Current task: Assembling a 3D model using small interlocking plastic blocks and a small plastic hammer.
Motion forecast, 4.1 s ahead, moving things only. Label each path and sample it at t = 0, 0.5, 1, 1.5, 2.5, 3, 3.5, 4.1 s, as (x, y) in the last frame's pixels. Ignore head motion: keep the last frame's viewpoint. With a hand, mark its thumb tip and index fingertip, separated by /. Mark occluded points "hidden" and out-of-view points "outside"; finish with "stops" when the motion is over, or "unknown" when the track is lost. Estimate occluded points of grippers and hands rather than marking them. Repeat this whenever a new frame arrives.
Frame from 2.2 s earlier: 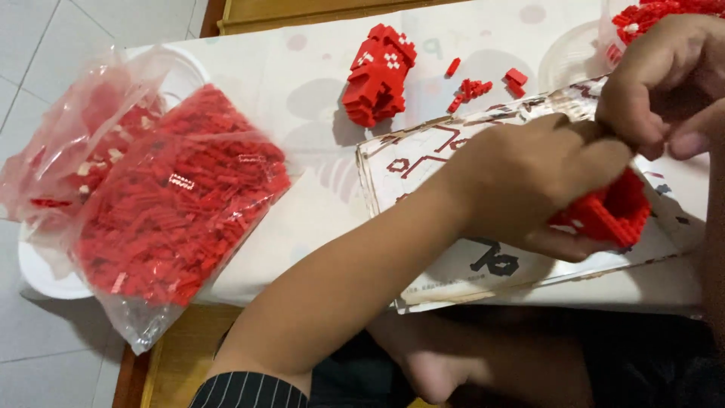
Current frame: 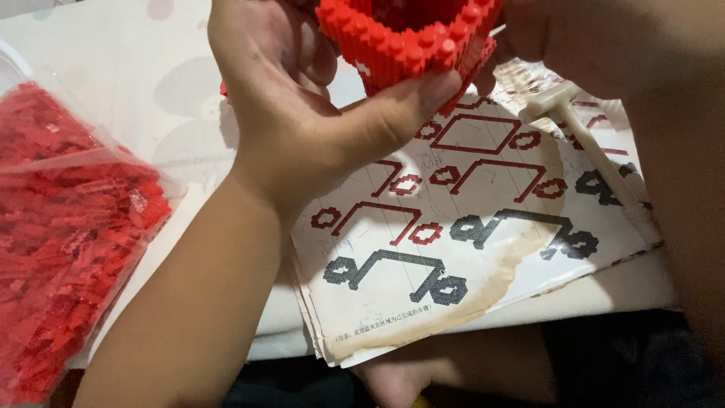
red hollow square block tube: (410, 40) (433, 49) (449, 69) (453, 89) (446, 86) (446, 87) (454, 106) outside
left hand: (442, 89)/outside (448, 118)/outside (440, 146)/outside (448, 170)/outside (431, 161)/(408, 17) (441, 162)/(410, 14) (444, 171)/(441, 31) (437, 36)/outside
right hand: (529, 3)/(458, 4) (518, 73)/(458, 54) (495, 122)/outside (513, 113)/outside (493, 129)/(398, 15) (495, 136)/(419, 12) (507, 147)/(392, 13) (444, 130)/outside

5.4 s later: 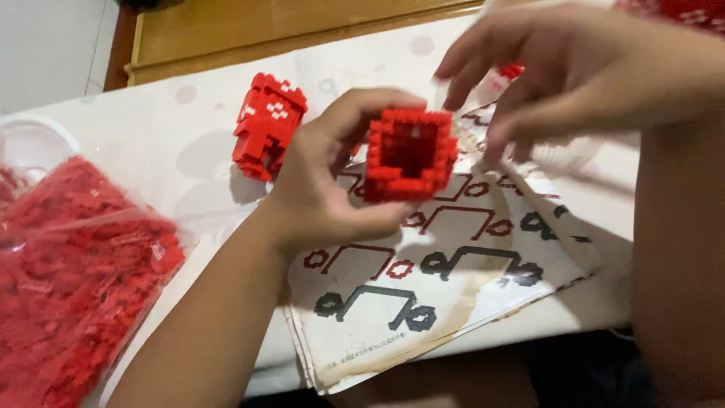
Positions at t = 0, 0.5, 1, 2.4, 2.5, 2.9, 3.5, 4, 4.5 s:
red hollow square block tube: (409, 155) (344, 130) (406, 185) (380, 175) (380, 176) (378, 176) (379, 181) (365, 166) (367, 169)
tiny red brick: hidden hidden hidden hidden (418, 80) (422, 87) (396, 110) (394, 130) (402, 139)
left hand: (408, 206)/(422, 112) (298, 100)/(372, 72) (407, 191)/(437, 157) (373, 151)/(406, 146) (370, 155)/(406, 144) (363, 150)/(403, 141) (363, 158)/(398, 154) (338, 146)/(376, 134) (344, 149)/(380, 146)
right hand: (499, 143)/(444, 95) (550, 44)/(549, 38) (524, 45)/(516, 39) (418, 84)/(417, 103) (413, 95)/(414, 93) (430, 92)/(421, 88) (413, 121)/(399, 97) (402, 154)/(394, 117) (417, 149)/(398, 124)

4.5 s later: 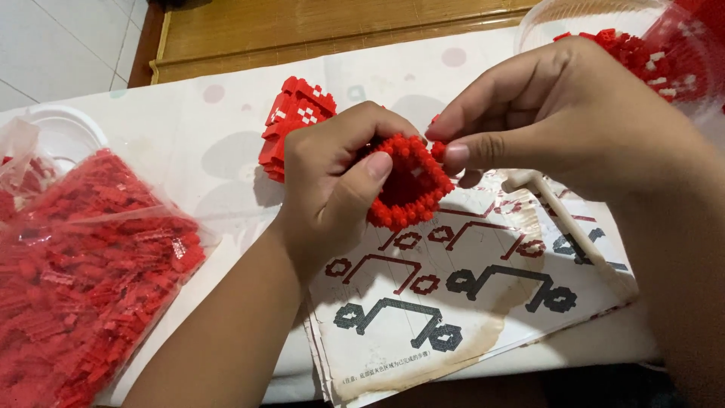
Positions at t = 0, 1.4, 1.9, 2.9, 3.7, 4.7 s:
red hollow square block tube: (407, 180) (412, 182) (414, 184) (412, 193) (412, 194) (414, 204)
tiny red brick: (438, 150) (445, 155) (444, 155) (438, 165) (439, 165) (444, 176)
left hand: (387, 158)/(419, 157) (388, 157)/(420, 157) (392, 157)/(422, 159) (388, 167)/(424, 165) (388, 168)/(424, 162) (390, 178)/(427, 172)
right hand: (455, 162)/(434, 134) (458, 157)/(448, 147) (459, 157)/(445, 151) (447, 170)/(447, 160) (447, 170)/(449, 160) (449, 177)/(451, 170)

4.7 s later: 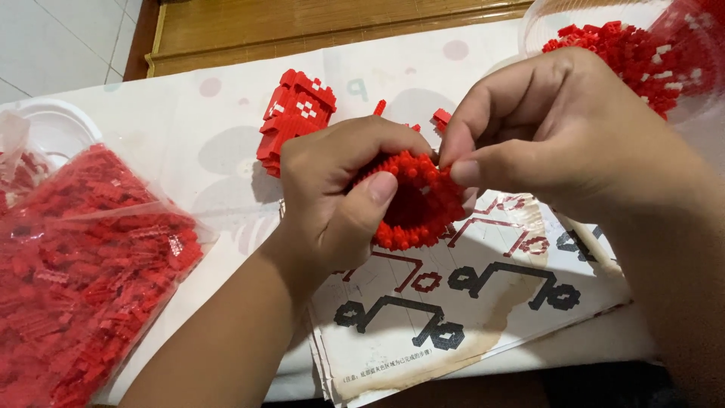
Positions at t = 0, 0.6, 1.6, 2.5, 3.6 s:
red hollow square block tube: (415, 201) (415, 194) (410, 188) (410, 167) (407, 175)
tiny red brick: (445, 171) (445, 162) (435, 159) (437, 131) (434, 138)
left hand: (390, 174)/(428, 168) (388, 170)/(426, 162) (382, 159)/(420, 157) (380, 143)/(412, 140) (376, 150)/(409, 148)
right hand: (451, 173)/(452, 166) (447, 169)/(453, 160) (440, 164)/(443, 155) (450, 137)/(448, 136) (438, 143)/(446, 143)

